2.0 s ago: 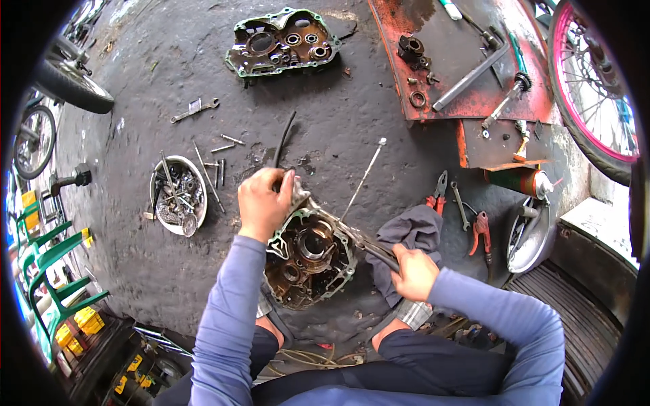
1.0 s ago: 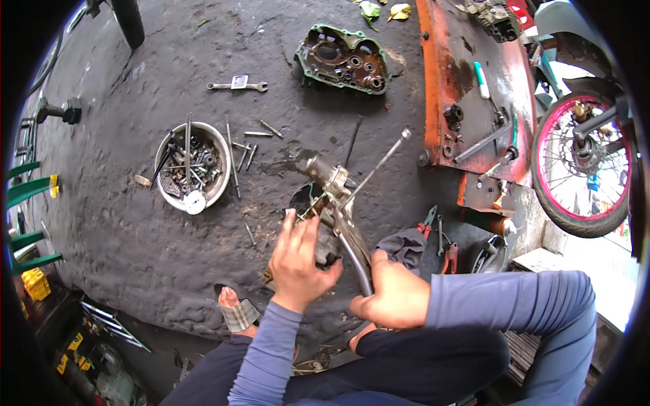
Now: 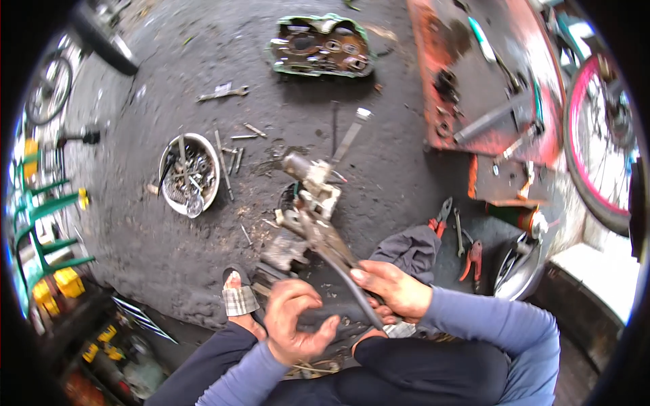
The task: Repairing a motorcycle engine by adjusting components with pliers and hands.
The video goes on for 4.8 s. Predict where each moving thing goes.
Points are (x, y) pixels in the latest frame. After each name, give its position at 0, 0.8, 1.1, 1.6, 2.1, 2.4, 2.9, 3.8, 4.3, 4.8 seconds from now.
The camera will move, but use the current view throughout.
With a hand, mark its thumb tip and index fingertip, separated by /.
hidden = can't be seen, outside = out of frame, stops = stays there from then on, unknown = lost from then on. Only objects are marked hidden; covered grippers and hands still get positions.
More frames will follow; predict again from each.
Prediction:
metal locking pliers: (337, 260) (332, 263) (330, 263) (354, 265) (366, 281) (366, 281) (366, 280) (382, 294) (419, 286) (429, 326)
crankcase half with starter motor and long stud: (303, 221) (311, 218) (311, 215) (327, 225) (326, 248) (323, 249) (319, 251) (327, 264) (338, 263) (338, 263)
left hand: (335, 305)/(316, 280) (342, 266)/(355, 291) (343, 269)/(354, 298) (383, 304)/(385, 301) (400, 296)/(398, 307) (393, 293)/(394, 310) (390, 307)/(395, 313) (388, 310)/(396, 332) (424, 315)/(414, 337) (427, 298)/(412, 295)
right hand: (355, 272)/(358, 288) (346, 271)/(347, 298) (341, 273)/(341, 301) (377, 282)/(373, 307) (387, 289)/(383, 306) (385, 291)/(380, 301) (385, 292)/(380, 304) (386, 286)/(384, 297) (426, 301)/(417, 313) (418, 322)/(415, 324)

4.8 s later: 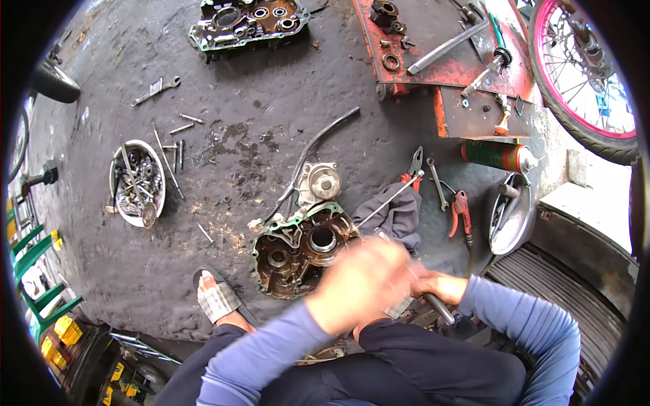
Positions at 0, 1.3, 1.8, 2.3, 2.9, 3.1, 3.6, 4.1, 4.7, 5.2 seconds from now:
metal locking pliers: (427, 294) (398, 252) (399, 250) (396, 248) (389, 263) (384, 264) (380, 266) (374, 264) (369, 264) (389, 262)
crankcase half with starter motor and long stud: (306, 242) (317, 245) (308, 241) (317, 243) (322, 238) (321, 240) (315, 242) stops
left hand: (415, 264)/(397, 264) (329, 288)/(321, 242) (317, 272)/(319, 242) (327, 291)/(321, 244) (322, 295)/(318, 238) (323, 292)/(314, 238) (354, 315)/(352, 284) (399, 297)/(396, 297) (398, 293)/(400, 296) (413, 289)/(414, 308)
right hand: (413, 293)/(410, 295) (411, 281)/(417, 287) (408, 280)/(415, 285) (406, 277)/(418, 287) (394, 292)/(407, 287) (391, 289)/(401, 283) (388, 263)/(385, 283) (386, 264)/(377, 280) (388, 269)/(379, 286) (395, 264)/(391, 282)

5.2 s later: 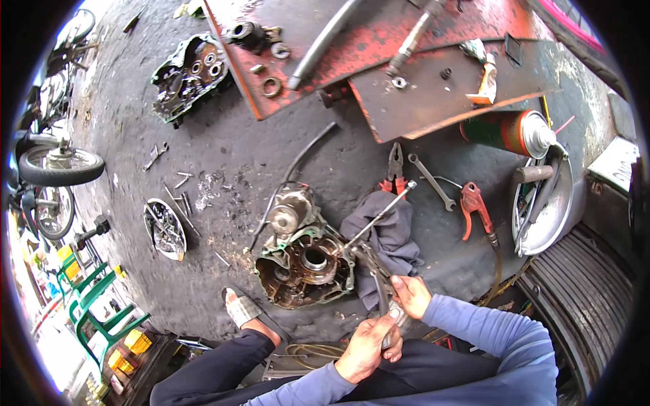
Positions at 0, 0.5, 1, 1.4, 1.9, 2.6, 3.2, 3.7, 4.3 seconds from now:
metal locking pliers: (380, 278) (378, 282) (363, 281) (368, 274) (377, 276) (384, 276) (381, 270) (366, 278) (381, 269)
left hand: (395, 313)/(392, 334) (398, 311)/(395, 335) (346, 285)/(378, 309) (362, 261)/(397, 281) (374, 268)/(404, 281) (386, 273)/(404, 284) (387, 273)/(396, 283) (306, 241)/(268, 216) (296, 242)/(265, 219)
right hand: (393, 277)/(395, 294) (376, 305)/(387, 309) (366, 297)/(376, 320) (360, 303)/(372, 317) (379, 312)/(385, 327) (386, 318)/(395, 328) (388, 311)/(404, 319) (370, 313)/(384, 321) (389, 293)/(399, 279)

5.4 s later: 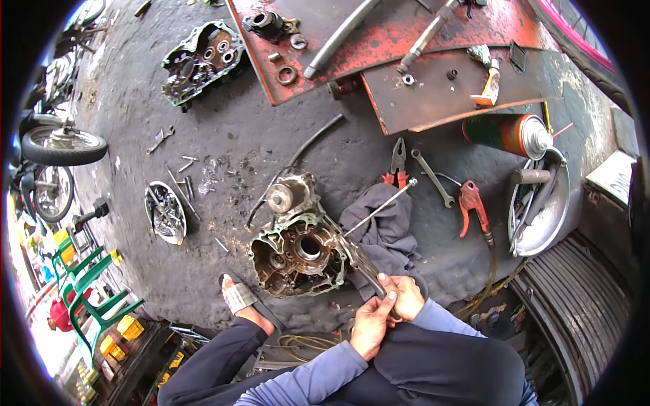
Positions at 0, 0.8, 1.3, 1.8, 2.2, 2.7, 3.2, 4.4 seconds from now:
metal locking pliers: (364, 266) (374, 272) (373, 276) (380, 277) (380, 275) (375, 271) (356, 268) (375, 275)
crankcase half with starter motor and long stud: (298, 252) (298, 252) (298, 252) (298, 252) (298, 252) (297, 253) (315, 255) (314, 252)
left hand: (391, 294)/(394, 302) (369, 274)/(385, 311) (364, 279)/(379, 309) (374, 252)/(396, 264) (370, 253)/(396, 262) (331, 276)/(303, 246) (352, 281)/(321, 240) (351, 280)/(321, 237)
right hand: (381, 274)/(382, 296) (382, 277)/(379, 295) (372, 281)/(378, 305) (371, 293)/(382, 312) (372, 305)/(383, 316) (377, 292)/(385, 311) (360, 294)/(361, 304) (375, 296)/(383, 308)

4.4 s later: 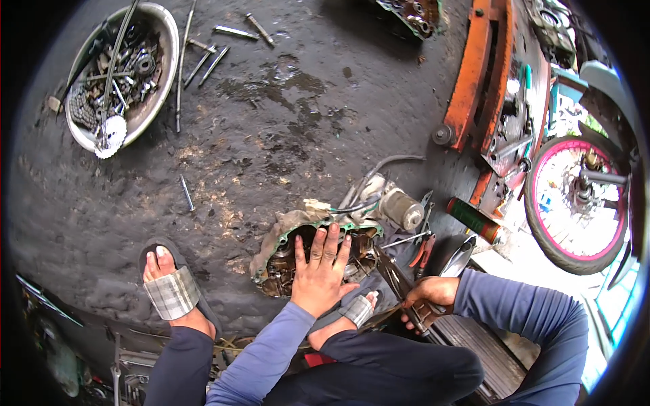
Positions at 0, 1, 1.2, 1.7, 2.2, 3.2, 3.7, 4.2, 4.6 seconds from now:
metal locking pliers: (400, 286) (391, 282) (384, 281) (374, 267) (389, 272) (401, 281) (387, 294) (383, 288) (396, 288)
left hand: (355, 286)/(350, 239) (356, 286)/(351, 244) (355, 286)/(349, 242) (346, 285)/(341, 242) (402, 275)/(394, 279) (407, 282)/(406, 271) (394, 286)/(386, 277) (393, 267)/(383, 277) (404, 270)/(396, 274)
right hand: (405, 302)/(403, 312) (388, 308)/(391, 313) (380, 302)/(381, 301) (378, 281)/(376, 278) (400, 281)/(387, 283) (418, 304)/(413, 314) (411, 304)/(394, 305) (388, 307)/(379, 309) (404, 308)/(397, 309)

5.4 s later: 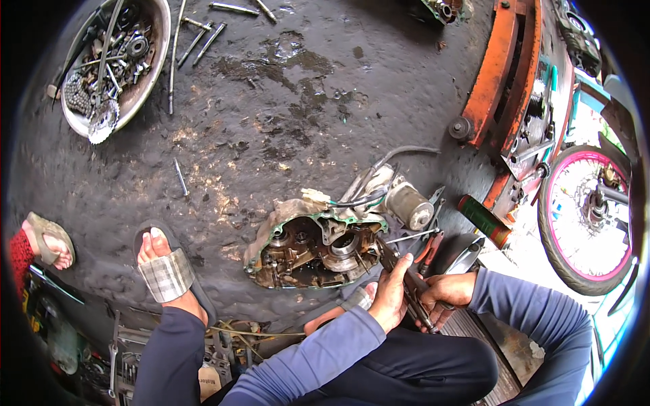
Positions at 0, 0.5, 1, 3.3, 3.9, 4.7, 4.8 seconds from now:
metal locking pliers: (406, 281) (413, 273) (402, 282) (386, 249) (424, 279) (407, 279) (395, 280)
left hand: (406, 255)/(409, 265) (409, 249)/(424, 256) (403, 249)/(410, 271) (426, 267)/(426, 247) (436, 250)/(436, 251) (442, 276)/(437, 275) (431, 276)/(424, 267)
right hand: (423, 311)/(415, 314) (424, 296)/(425, 306) (397, 274)/(396, 299) (375, 294)/(368, 294) (398, 328)/(390, 319) (387, 309)/(380, 310) (382, 303)/(376, 301)

